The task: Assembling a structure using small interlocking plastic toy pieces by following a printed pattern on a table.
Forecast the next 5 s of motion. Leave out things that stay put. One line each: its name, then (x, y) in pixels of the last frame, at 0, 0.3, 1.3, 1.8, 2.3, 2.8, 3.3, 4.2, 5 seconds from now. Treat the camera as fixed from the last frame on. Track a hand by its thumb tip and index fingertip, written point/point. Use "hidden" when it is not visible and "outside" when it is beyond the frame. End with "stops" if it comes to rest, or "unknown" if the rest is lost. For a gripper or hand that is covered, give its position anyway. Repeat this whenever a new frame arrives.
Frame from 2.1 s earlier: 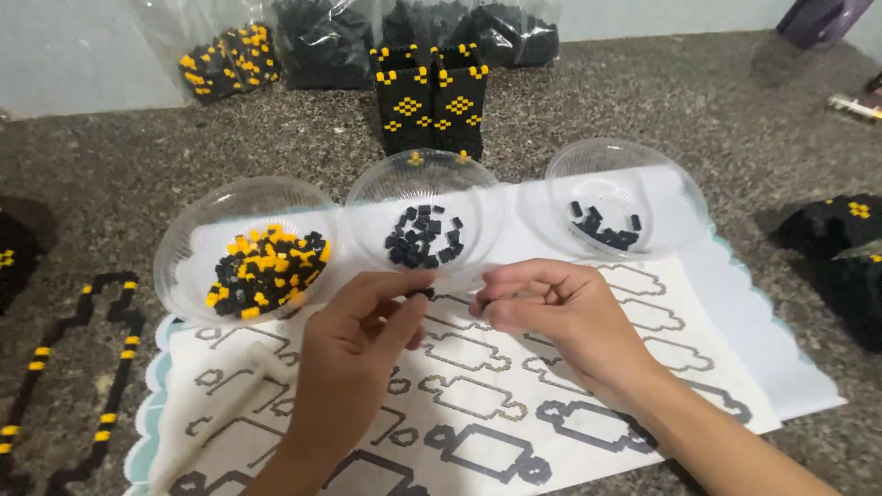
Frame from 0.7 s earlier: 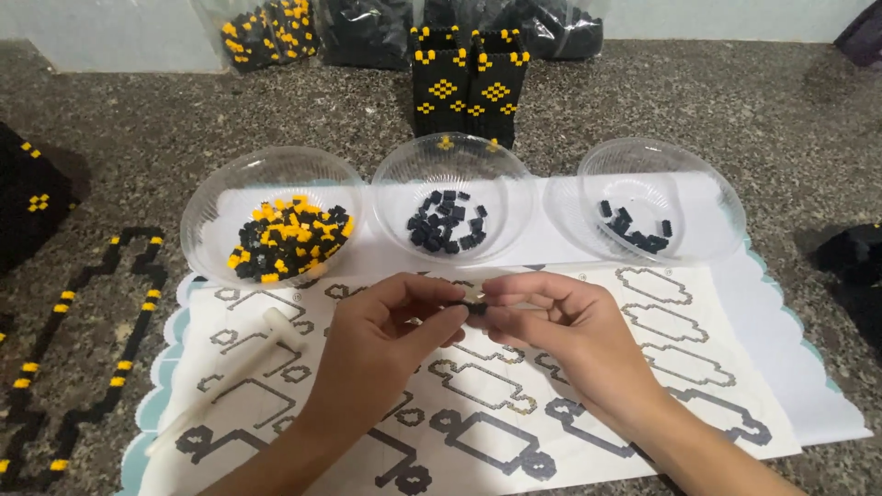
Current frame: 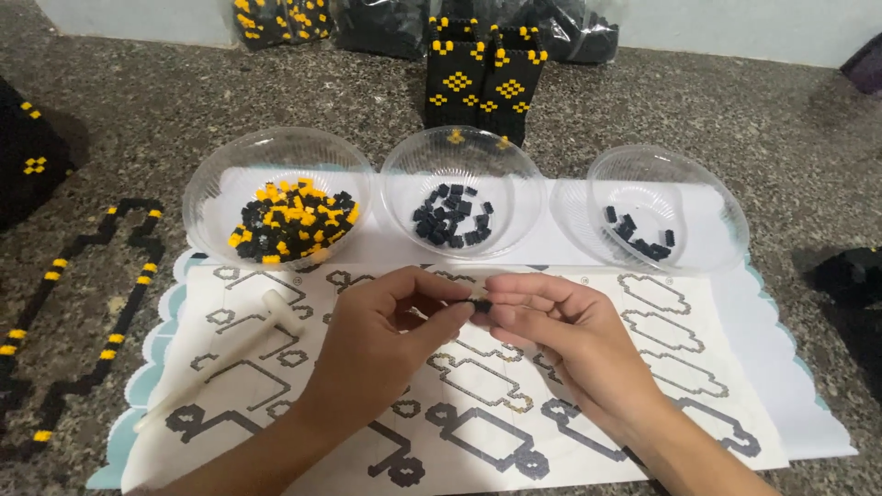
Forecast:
small white plastic hammer: (243, 344) (243, 344) (243, 344) (268, 313) (445, 297) (463, 296) (468, 310) (460, 324) (469, 322)
short strip of black interlocking pieces: (480, 306) (479, 308) (455, 336) (460, 332) (457, 331) (464, 329) (465, 336) (470, 334) (473, 332)
left hand: (464, 309)/(471, 299) (462, 314)/(468, 302) (438, 333)/(432, 312) (218, 350)/(228, 352) (412, 333)/(437, 319) (444, 320)/(436, 328) (448, 326)/(435, 341) (446, 339)/(432, 349) (451, 340)/(445, 344)
right hand: (499, 316)/(489, 285) (500, 318)/(486, 286) (476, 343)/(459, 315) (484, 343)/(473, 320) (482, 340)/(483, 323) (489, 333)/(495, 329) (492, 334)/(500, 336) stops

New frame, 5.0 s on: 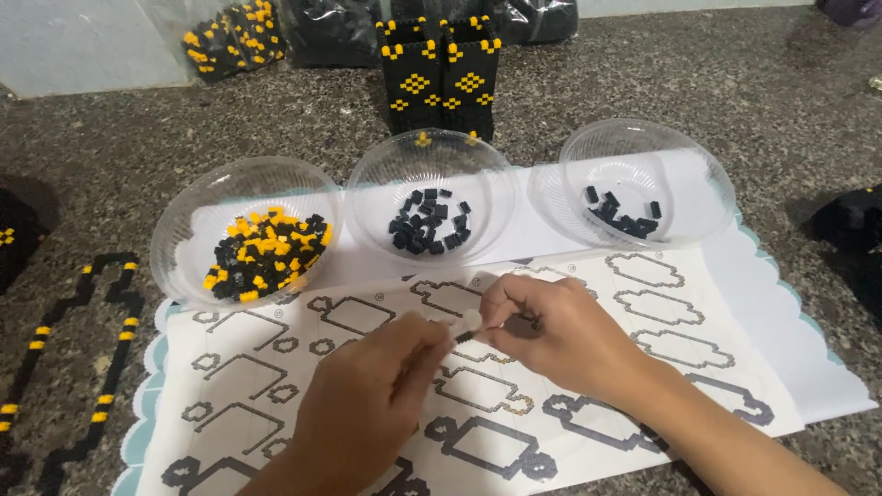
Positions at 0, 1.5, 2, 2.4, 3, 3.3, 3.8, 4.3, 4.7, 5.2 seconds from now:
small white plastic hammer: (460, 325) (459, 316) (463, 342) (434, 299) (424, 297) (430, 301) (441, 302) (444, 303) (424, 307) (399, 323)
left hand: (440, 350)/(435, 354) (435, 342)/(433, 344) (439, 355)/(423, 367) (417, 323)/(412, 332) (407, 317)/(399, 328) (412, 322)/(396, 337) (423, 325)/(413, 335) (423, 327)/(420, 328) (409, 326)/(398, 333) (383, 332)/(377, 329)
right hand: (485, 335)/(495, 337) (480, 336)/(501, 335) (485, 335)/(496, 336) (469, 344)/(465, 327) (471, 359)/(463, 345) (483, 349)/(459, 331) (495, 348)/(483, 342) (494, 348)/(464, 315) (491, 350)/(456, 323) (488, 342)/(463, 317)

